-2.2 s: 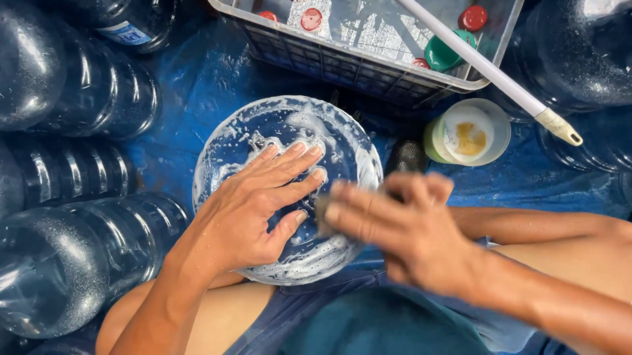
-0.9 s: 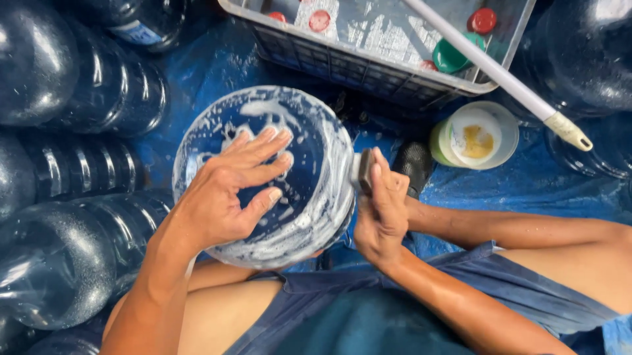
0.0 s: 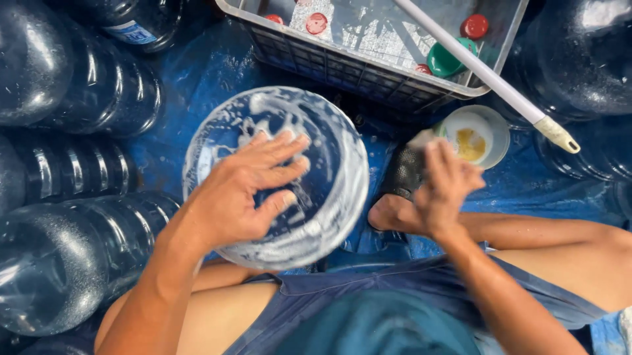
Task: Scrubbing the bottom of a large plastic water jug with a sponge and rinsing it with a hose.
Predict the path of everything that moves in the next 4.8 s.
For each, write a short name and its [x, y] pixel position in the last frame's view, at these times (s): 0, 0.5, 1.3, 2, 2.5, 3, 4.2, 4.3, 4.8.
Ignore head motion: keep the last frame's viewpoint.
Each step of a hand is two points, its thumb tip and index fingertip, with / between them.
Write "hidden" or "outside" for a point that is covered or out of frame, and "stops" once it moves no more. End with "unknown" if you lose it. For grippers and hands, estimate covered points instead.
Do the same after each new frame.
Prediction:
large blue plastic water jug: [275, 177] [311, 200] [330, 193] [301, 158] [280, 145] [283, 145] [303, 166] [301, 165] [285, 156]
dark scrubbing sponge: [423, 144] [468, 153] [465, 141] [421, 132] [349, 204] [384, 145] [360, 151] [322, 226] [386, 154]
left hand: [293, 192]/[312, 159] [321, 254]/[280, 171] [318, 205]/[317, 139] [320, 167]/[295, 104] [297, 149]/[276, 91] [301, 148]/[281, 91] [319, 167]/[324, 113] [314, 166]/[318, 112] [295, 156]/[295, 104]
right hand: [427, 165]/[424, 149] [389, 121]/[370, 115] [454, 139]/[457, 122] [414, 143]/[413, 124] [362, 208]/[368, 192] [373, 161]/[391, 139] [351, 215]/[349, 147] [361, 245]/[324, 196] [375, 185]/[382, 156]

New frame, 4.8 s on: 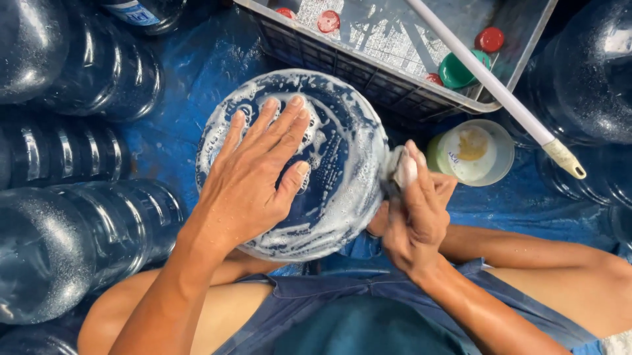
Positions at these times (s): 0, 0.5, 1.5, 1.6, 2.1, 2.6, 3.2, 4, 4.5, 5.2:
large blue plastic water jug: [292, 166] [281, 167] [312, 154] [329, 160] [335, 185] [354, 203] [316, 192] [271, 217] [286, 187] [287, 167]
dark scrubbing sponge: [397, 170] [357, 226] [371, 132] [331, 178] [344, 124] [330, 113] [333, 246] [332, 187] [463, 154] [477, 163]
green plastic mug: [463, 69] [463, 69] [463, 69] [463, 69] [463, 69] [463, 69] [463, 69] [463, 69] [463, 69] [463, 45]
left hand: [303, 167]/[307, 112] [283, 166]/[303, 116] [258, 164]/[213, 120] [269, 168]/[227, 121] [269, 185]/[247, 137] [283, 193]/[271, 142] [245, 179]/[231, 132] [205, 183]/[197, 137] [222, 181]/[205, 125] [228, 165]/[213, 117]
right hand: [383, 201]/[394, 173] [356, 272]/[346, 235] [388, 166]/[348, 134] [341, 209]/[326, 151] [347, 165]/[311, 160] [391, 155]/[327, 120] [408, 246]/[327, 230] [366, 215]/[340, 181] [471, 172]/[466, 151] [449, 65]/[480, 39]

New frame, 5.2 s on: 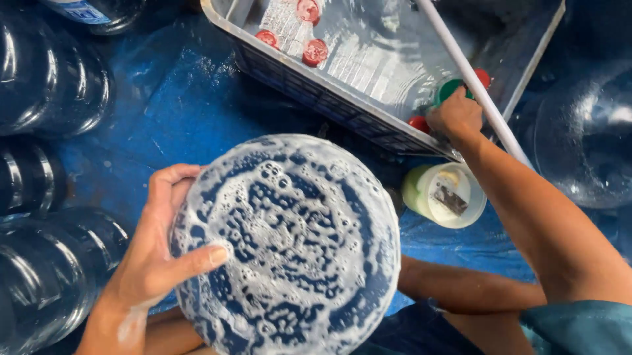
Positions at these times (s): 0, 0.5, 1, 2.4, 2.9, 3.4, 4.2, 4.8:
large blue plastic water jug: [286, 245] [273, 218] [254, 238] [259, 203] [284, 206] [279, 206] [282, 204] [281, 186]
green plastic mug: [451, 94] [423, 112] [395, 76] [411, 74] [386, 95] [383, 85] [326, 118] [384, 86]
left hand: [218, 250]/[195, 176] [207, 224]/[204, 153] [174, 234]/[176, 148] [162, 210]/[140, 162] [213, 218]/[207, 178] [208, 211]/[189, 151] [231, 190]/[231, 162] [271, 201]/[243, 139]
right hand: [438, 111]/[466, 89] [431, 108]/[428, 91] [408, 80]/[390, 55] [392, 77]/[432, 23] [387, 111]/[389, 71] [390, 97]/[400, 45] [310, 179]/[337, 81] [380, 112]/[374, 72]

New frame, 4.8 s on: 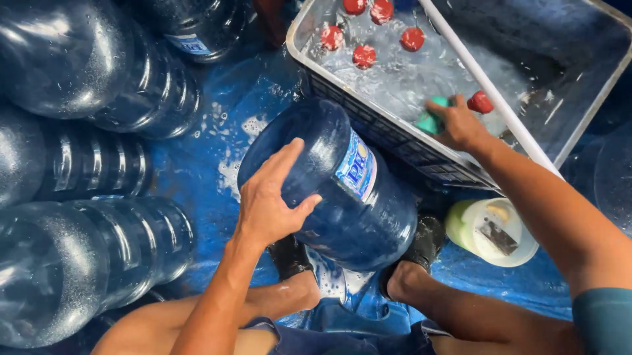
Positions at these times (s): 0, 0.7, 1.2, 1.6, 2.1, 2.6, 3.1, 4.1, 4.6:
large blue plastic water jug: [331, 184] [350, 187] [370, 197] [385, 212] [389, 216] [419, 216] [320, 240] [367, 202] [350, 208]
green plastic mug: [433, 115] [416, 105] [440, 154] [447, 107] [497, 167] outside [504, 165] [445, 90] [497, 58]
left hand: [321, 197]/[306, 141] [356, 209]/[338, 145] [379, 183]/[365, 178] [424, 278]/[418, 224] [296, 208]/[294, 206] [260, 232]/[297, 210] [184, 184]/[199, 187] [396, 164]/[376, 129] [402, 150]/[389, 117]
right hand: [427, 139]/[425, 102] [428, 115]/[427, 49] [410, 158]/[415, 78] [400, 119]/[414, 44] [436, 168]/[428, 97] [539, 107]/[536, 78] [459, 157]/[494, 102] [442, 105]/[443, 83] [430, 101]/[461, 5]

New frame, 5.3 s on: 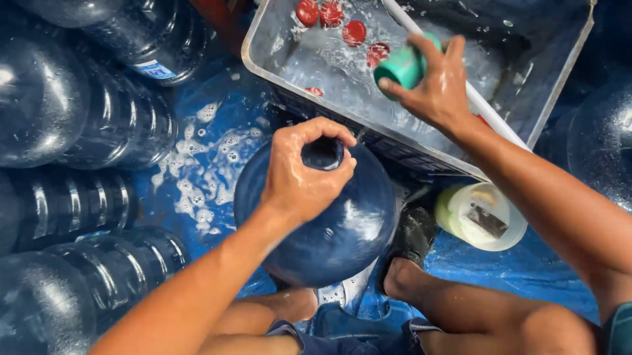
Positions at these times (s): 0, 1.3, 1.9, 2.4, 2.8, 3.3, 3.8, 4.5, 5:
large blue plastic water jug: [316, 209] [334, 195] [341, 202] [335, 190] stops
green plastic mug: [407, 65] [355, 63] [399, 77] [383, 180] stops
long white-handled bottle brush: [484, 106] [484, 106] [484, 106] [419, 103] [469, 82] [566, 317] outside hidden hidden
left hand: [353, 155]/[358, 149] [353, 133]/[338, 125] [359, 190]/[368, 179] [338, 220]/[354, 200] [320, 195]/[313, 145] outside/[243, 220] [426, 301]/[458, 164] [452, 286]/[483, 149] [413, 270]/[422, 163]
right hand: [382, 82]/[411, 34] [360, 87]/[361, 31] [445, 75]/[474, 44] [431, 111]/[437, 109] [544, 97]/[537, 99] outside/[328, 354] outside/[367, 335] outside/[377, 304] unknown

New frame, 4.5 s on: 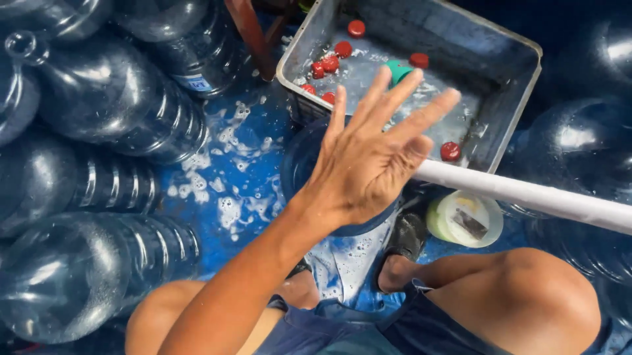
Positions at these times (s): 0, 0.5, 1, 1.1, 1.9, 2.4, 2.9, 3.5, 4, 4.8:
large blue plastic water jug: [338, 179] [338, 179] [350, 190] [344, 190] [339, 207] [338, 192] [336, 188] [333, 189] [330, 181] [334, 202]
long white-handled bottle brush: [513, 192] [518, 194] [524, 196] [525, 197] [468, 183] [490, 169] [483, 182] [495, 171] [497, 170] [491, 181]
left hand: [427, 138]/[445, 87] [408, 168]/[415, 123] [409, 205]/[412, 186] [400, 194]/[401, 175] [393, 213]/[410, 185] [403, 202]/[411, 172] [405, 194]/[401, 174] [404, 193]/[402, 171] [394, 200]/[401, 186] [391, 214]/[415, 197]

